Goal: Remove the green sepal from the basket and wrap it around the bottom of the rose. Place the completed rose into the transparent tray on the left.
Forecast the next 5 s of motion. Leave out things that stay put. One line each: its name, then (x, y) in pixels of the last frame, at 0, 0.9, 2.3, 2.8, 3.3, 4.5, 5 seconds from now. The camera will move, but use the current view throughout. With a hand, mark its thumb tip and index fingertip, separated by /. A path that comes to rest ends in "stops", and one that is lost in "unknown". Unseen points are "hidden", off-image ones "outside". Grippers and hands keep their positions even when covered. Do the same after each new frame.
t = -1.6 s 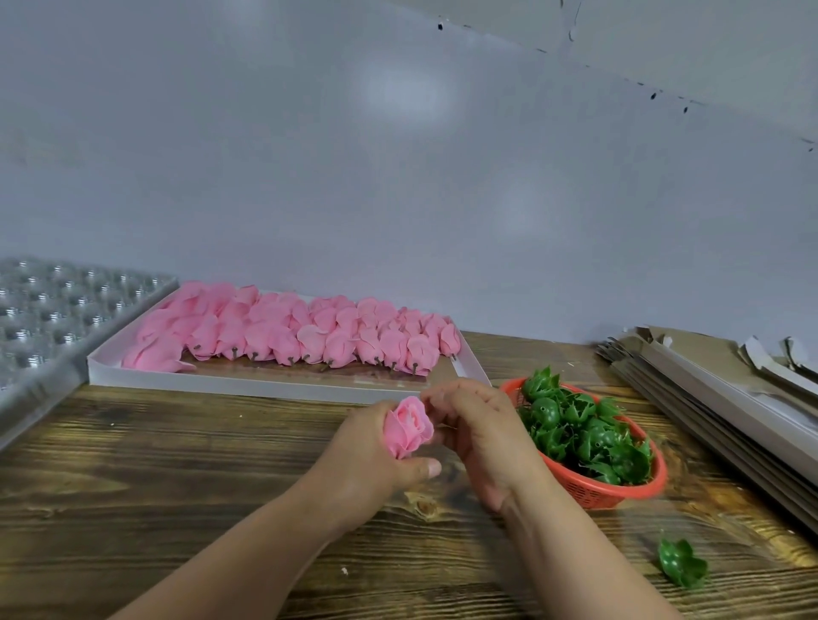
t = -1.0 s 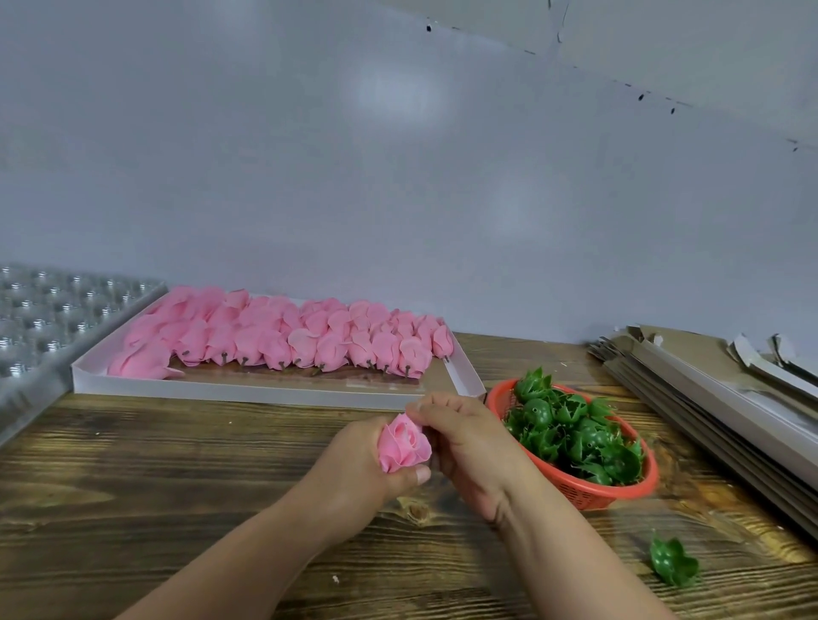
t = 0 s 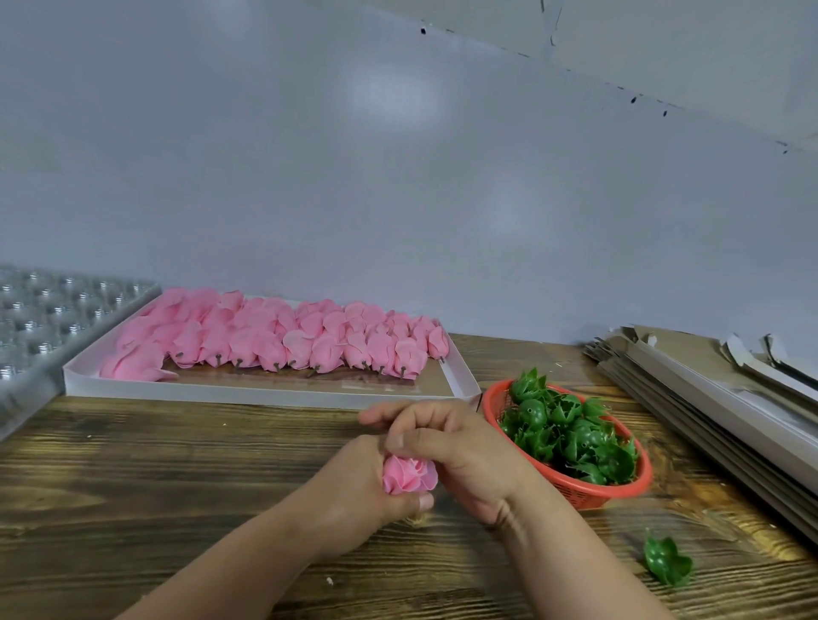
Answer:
pink fabric rose: (409, 473) (372, 417) (377, 421) (378, 416) (384, 426) (401, 460) (274, 376)
left hand: (440, 495)/(443, 485) (397, 438)/(408, 442) (409, 459)/(420, 441) (414, 450)/(417, 445) (423, 450)/(424, 466) (435, 488)/(422, 483) (306, 365)/(312, 393)
right hand: (384, 450)/(383, 452) (358, 437)/(383, 417) (382, 443)/(388, 438) (395, 431)/(398, 422) (419, 404)/(411, 409) (379, 413)/(382, 435) (357, 451)/(360, 438)

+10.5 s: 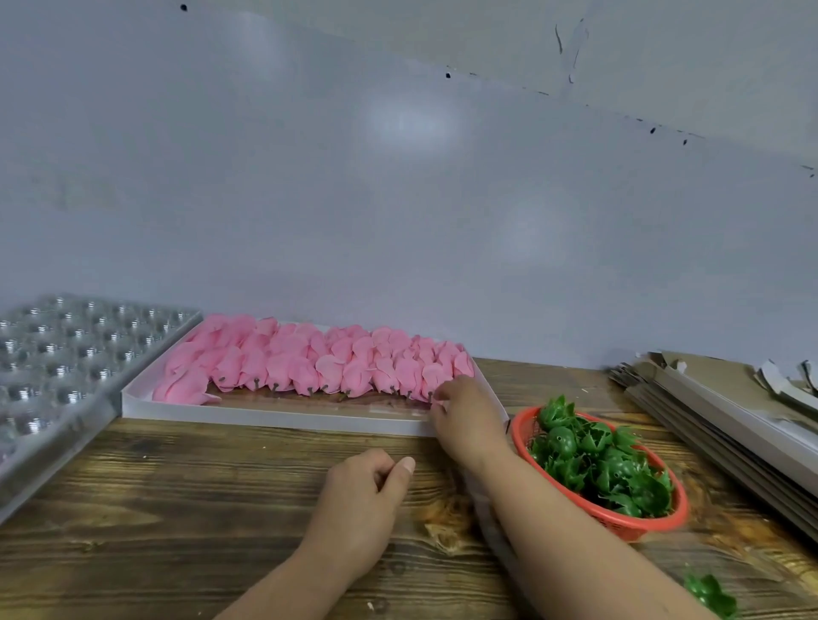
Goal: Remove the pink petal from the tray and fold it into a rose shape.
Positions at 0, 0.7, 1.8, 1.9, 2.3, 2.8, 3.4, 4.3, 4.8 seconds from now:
pink fabric rose: (435, 380) (434, 379) (433, 410) (430, 430) (419, 477) (426, 480) (423, 480) (424, 473) (406, 474)
left hand: (410, 453)/(396, 494) (413, 456)/(398, 495) (426, 460)/(409, 471) (444, 473)/(400, 420) (463, 523)/(440, 452) (430, 503)/(444, 487) (425, 508)/(448, 498) (474, 503)/(400, 363) (435, 508)/(411, 395)
right hand: (439, 398)/(435, 398) (416, 403)/(427, 406) (464, 378)/(452, 388) (461, 393)/(461, 408) (442, 430)/(443, 440) (436, 441)/(432, 443) (438, 467)/(434, 456) (441, 480)/(430, 472) (402, 496)/(397, 487)

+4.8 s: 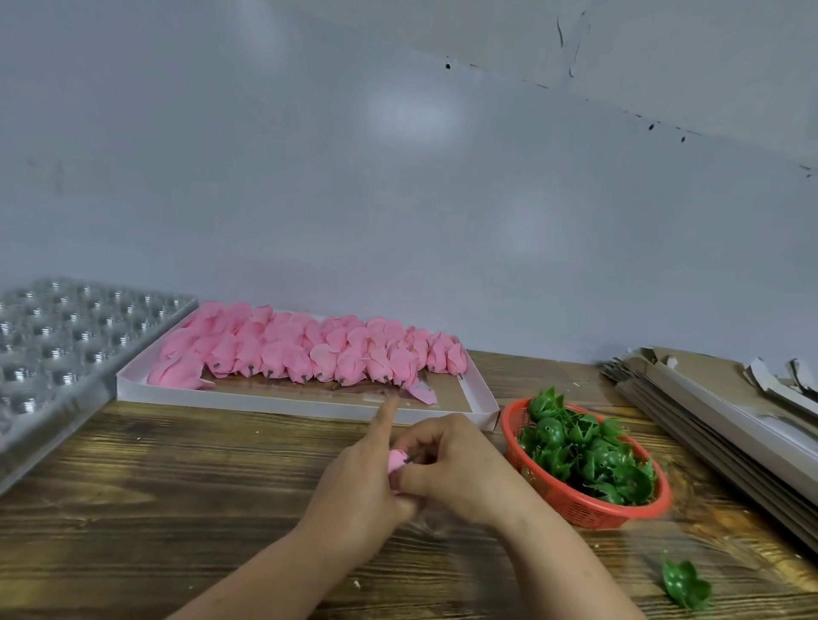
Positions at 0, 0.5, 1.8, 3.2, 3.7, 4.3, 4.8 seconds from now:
pink fabric rose: (397, 461) (395, 468) (365, 423) (354, 436) (355, 427) (355, 429) (351, 421)
left hand: (424, 492)/(403, 383) (411, 504)/(411, 486) (426, 438)/(438, 427) (376, 398)/(396, 423) (387, 399)/(416, 424) (379, 403)/(400, 431) (389, 405)/(415, 433)
right hand: (391, 480)/(387, 472) (408, 491)/(385, 458) (377, 435)/(379, 440) (346, 454)/(355, 475) (351, 462)/(358, 482) (351, 464)/(367, 486) (354, 457)/(373, 479)

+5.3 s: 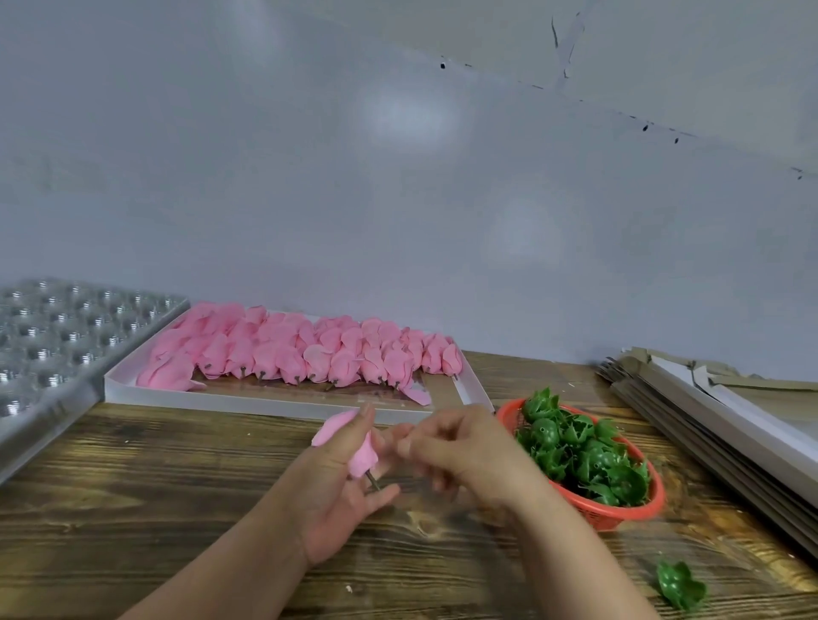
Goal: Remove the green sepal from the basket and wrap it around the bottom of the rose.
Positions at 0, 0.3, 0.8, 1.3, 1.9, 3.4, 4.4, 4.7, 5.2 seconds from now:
pink fabric rose: (346, 442) (352, 449) (361, 454) (363, 457) (361, 458) (365, 451) (342, 442) (335, 431) (337, 426)
green plastic sepal: hidden hidden hidden hidden (554, 425) (449, 430) (407, 447) (369, 462) (365, 447)
left hand: (381, 410)/(389, 434) (386, 418)/(386, 443) (398, 418)/(391, 458) (402, 425)/(396, 463) (401, 426)/(394, 463) (398, 419)/(415, 447) (366, 404)/(373, 442) (351, 392)/(384, 420) (352, 388)/(388, 412)
right hand: (392, 447)/(405, 462) (555, 416)/(546, 421) (548, 450)/(526, 457) (539, 442)/(525, 451) (548, 408)/(555, 418) (454, 429)/(440, 433) (397, 465)/(386, 442) (364, 479)/(352, 453) (349, 457)/(340, 438)

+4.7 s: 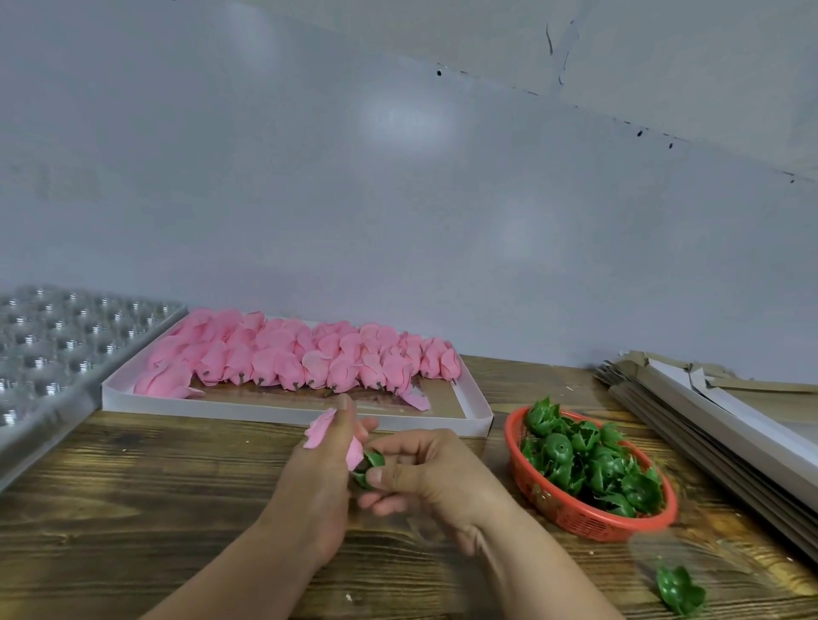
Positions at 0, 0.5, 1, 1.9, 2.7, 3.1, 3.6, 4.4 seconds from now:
pink fabric rose: (334, 437) (336, 432) (340, 428) (359, 427) (369, 427) (345, 434) (333, 440) (327, 438)
green plastic sepal: (368, 468) (364, 453) (364, 440) (383, 429) (393, 433) (364, 467) (356, 458) (350, 456)
left hand: (350, 398)/(383, 425) (351, 394)/(387, 417) (350, 395)/(383, 399) (361, 410)/(373, 407) (366, 393)/(381, 420) (392, 426)/(408, 432) (360, 407)/(393, 419) (339, 395)/(360, 426)
right hand: (363, 485)/(351, 459) (348, 463)/(339, 444) (351, 456)/(357, 436) (376, 445)/(383, 418) (382, 440)/(379, 423) (356, 455)/(354, 455) (338, 473)/(344, 438) (336, 475)/(356, 457)

